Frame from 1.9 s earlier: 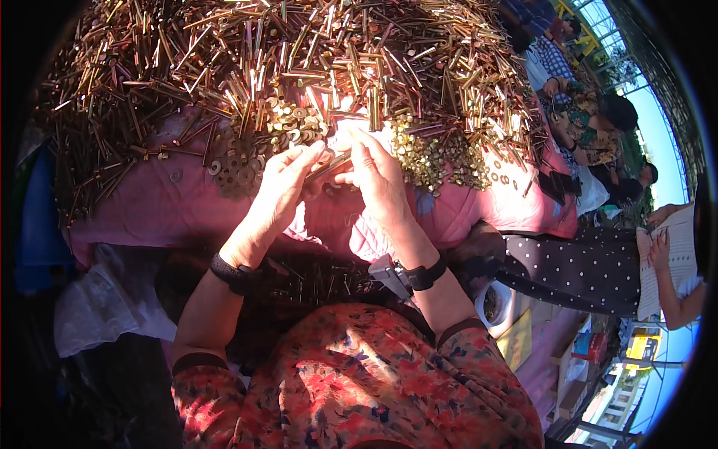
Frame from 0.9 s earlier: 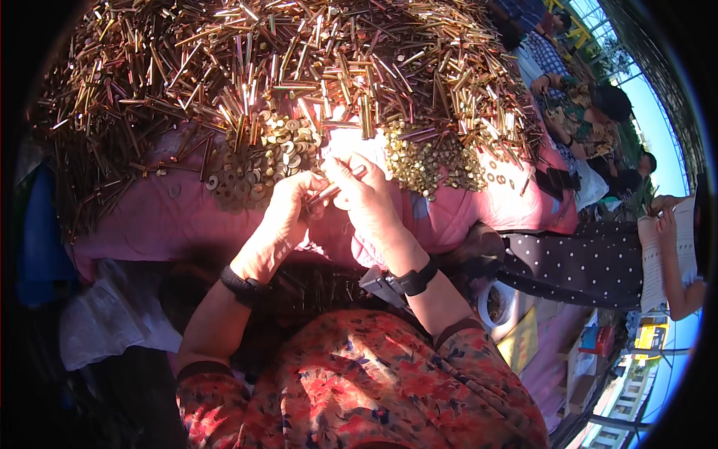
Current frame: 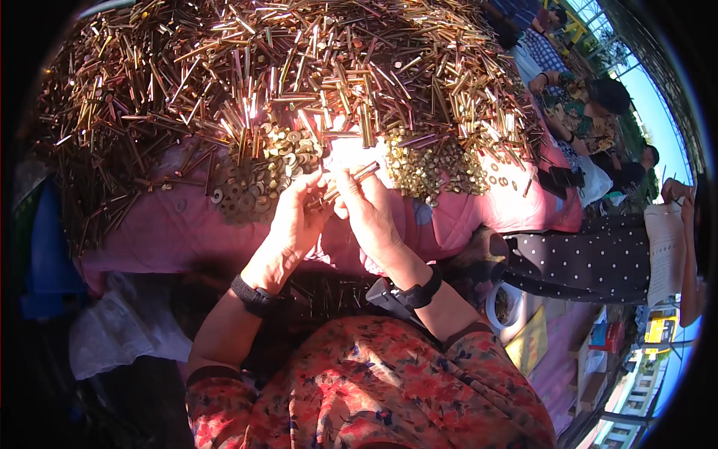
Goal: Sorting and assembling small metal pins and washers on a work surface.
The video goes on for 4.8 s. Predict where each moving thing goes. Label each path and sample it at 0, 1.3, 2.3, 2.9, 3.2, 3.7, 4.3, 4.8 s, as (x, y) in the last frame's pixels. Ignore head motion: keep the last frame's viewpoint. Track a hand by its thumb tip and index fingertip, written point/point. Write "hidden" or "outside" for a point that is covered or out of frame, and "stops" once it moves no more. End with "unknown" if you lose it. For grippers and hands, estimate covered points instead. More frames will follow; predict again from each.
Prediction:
brass-colored threaded pin: (342, 186) (342, 183) (353, 185) (352, 199) (341, 202) (339, 205) hidden hidden
brass-colored metal sleeve: (334, 192) (333, 188) (348, 186) (345, 199) (334, 201) (333, 205) hidden hidden
left hand: (308, 175)/(322, 174) (338, 183)/(345, 188) (340, 184)/(338, 187) (346, 195)/(342, 197) (330, 201)/(326, 203) (323, 205)/(319, 208) (309, 183)/(307, 193) (323, 163)/(323, 174)
right hand: (344, 171)/(333, 179) (347, 188)/(338, 183) (377, 187)/(375, 168) (369, 192)/(364, 186) (358, 199)/(359, 207) (348, 209)/(353, 201) (428, 108)/(432, 114) (424, 95)/(435, 96)

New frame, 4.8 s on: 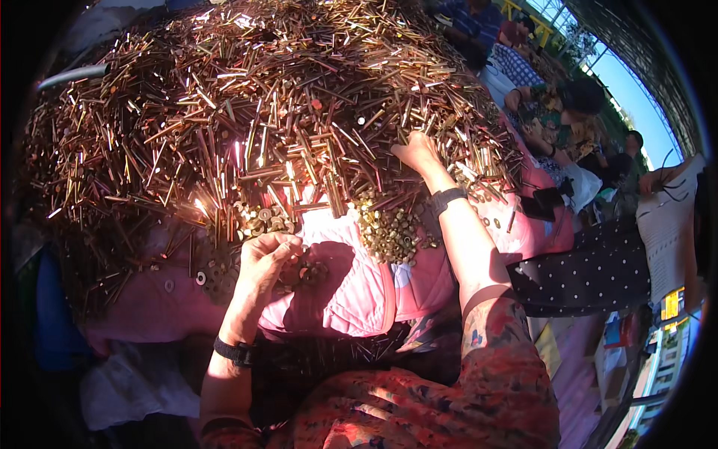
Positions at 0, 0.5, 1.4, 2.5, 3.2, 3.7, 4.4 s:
left hand: (295, 242)/(296, 252) (282, 233)/(284, 243) (225, 228)/(200, 225) (207, 224)/(193, 215) (192, 223)/(180, 214) (186, 229)/(174, 219) (186, 227)/(173, 219)
right hand: (394, 147)/(406, 145) (393, 153)/(403, 150) (242, 166)/(253, 149) (219, 182)/(236, 142) (214, 187)/(215, 160) (222, 171)/(235, 148) (278, 158)/(288, 132)

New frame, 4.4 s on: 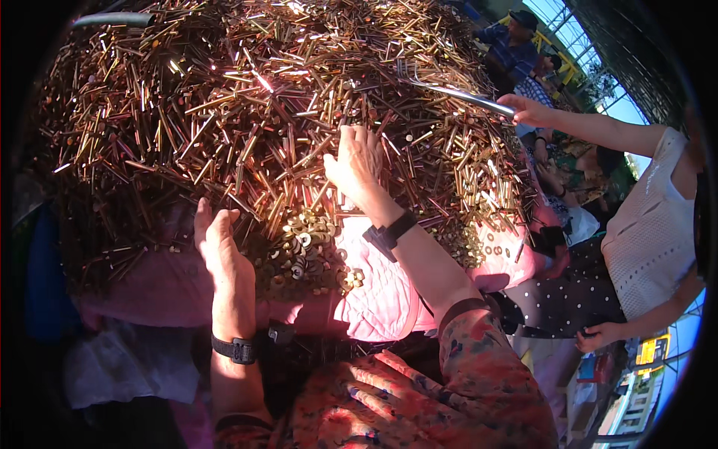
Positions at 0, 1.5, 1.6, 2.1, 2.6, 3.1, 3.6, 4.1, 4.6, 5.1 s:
metal hand rake with gray tube handle: (460, 95) (460, 95) (460, 95) (452, 108) (461, 153) (438, 159) (385, 202) (292, 245) (346, 206) (291, 216)
left hand: (221, 213)/(203, 200) (242, 218)/(230, 201) (245, 219)/(233, 202) (318, 218)/(313, 192) (455, 204)/(450, 207) (433, 188)/(428, 198) (378, 235)/(363, 253) (295, 287)/(288, 306) (346, 256)/(330, 271) (289, 275)/(280, 282)
right hand: (325, 158)/(340, 134) (405, 135)/(420, 111) (447, 112)/(458, 91) (435, 134)/(443, 131) (449, 137)/(484, 125) (422, 144)/(456, 130) (375, 177)/(412, 158) (276, 217)/(319, 177) (327, 184)/(364, 151) (272, 207)/(315, 170)

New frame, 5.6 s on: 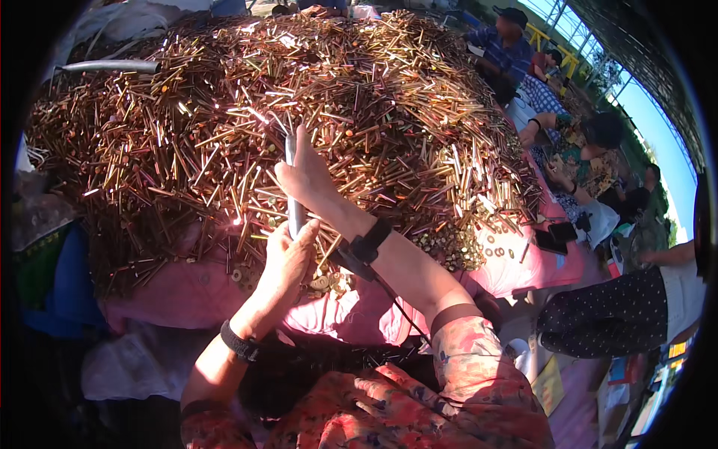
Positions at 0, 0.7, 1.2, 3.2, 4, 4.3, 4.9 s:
metal hand rake with gray tube handle: (294, 180) (382, 137) (411, 198) (258, 138) (217, 242) (309, 143) (316, 169)
left hand: (321, 221)/(314, 236) (407, 165)/(407, 179) (432, 237)/(433, 253) (274, 164)/(267, 179) (250, 286)/(245, 300) (323, 190)/(310, 206) (327, 197)/(316, 207)
right hand: (288, 167)/(315, 129) (377, 133)/(383, 101) (405, 199)/(416, 162) (254, 131)/(275, 98) (212, 235)/(226, 180) (303, 133)/(330, 102) (307, 151)/(327, 127)

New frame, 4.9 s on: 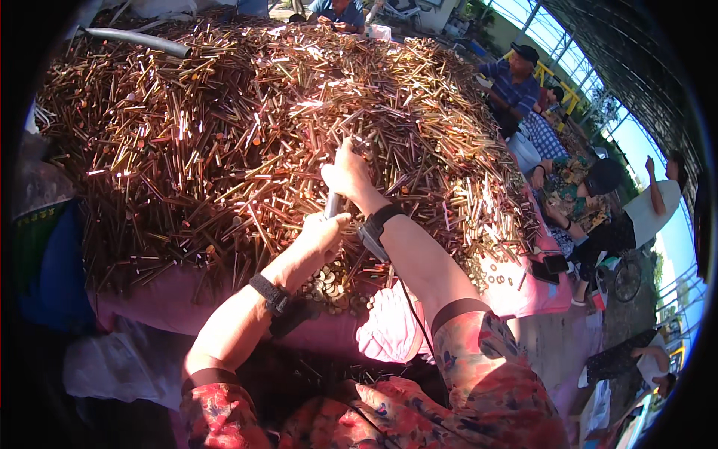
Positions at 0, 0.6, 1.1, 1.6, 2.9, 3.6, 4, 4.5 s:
metal hand rake with gray tube handle: (339, 185) (212, 259) (355, 175) (324, 197) (392, 220) (440, 257) (266, 201) (387, 234)
left hand: (349, 214)/(338, 224) (237, 308)/(227, 323) (362, 209)/(347, 223) (334, 234)/(321, 245) (421, 262)/(420, 274) (438, 316)/(431, 319) (285, 275)/(278, 276) (388, 307)/(383, 298)
right hand: (328, 166)/(349, 144) (202, 250)/(228, 193) (354, 158)/(385, 143) (321, 182)/(362, 156) (399, 226)/(414, 192) (444, 273)/(474, 243) (401, 291)/(414, 262) (379, 286)/(375, 283)

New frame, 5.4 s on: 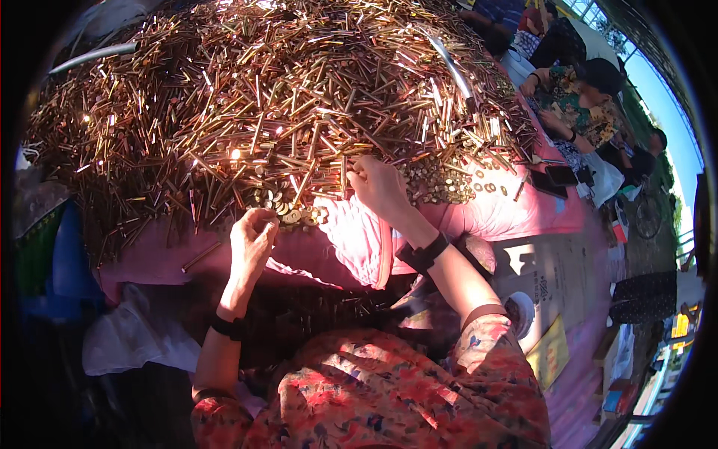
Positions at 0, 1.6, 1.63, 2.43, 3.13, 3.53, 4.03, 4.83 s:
brass-colored threaded pin: hidden (275, 219) (276, 219) (280, 220) (295, 224) (301, 228) (308, 228) (303, 222)
brass-colored metal sleeve: hidden hidden hidden hidden hidden (346, 190) (335, 211) (300, 227)
left hand: (275, 221)/(277, 218) (266, 221)/(280, 222) (269, 220)/(282, 222) (275, 222)/(279, 227) (285, 231)/(287, 235) (290, 232)/(292, 234) (294, 231)/(296, 234) (298, 230)/(305, 227)
right hand: (351, 174)/(360, 171) (325, 220)/(320, 203) (324, 214)/(322, 200) (320, 213)/(320, 208) (330, 198)/(334, 192) (342, 194)/(344, 190) (333, 211)/(328, 209) (318, 246)/(323, 245)

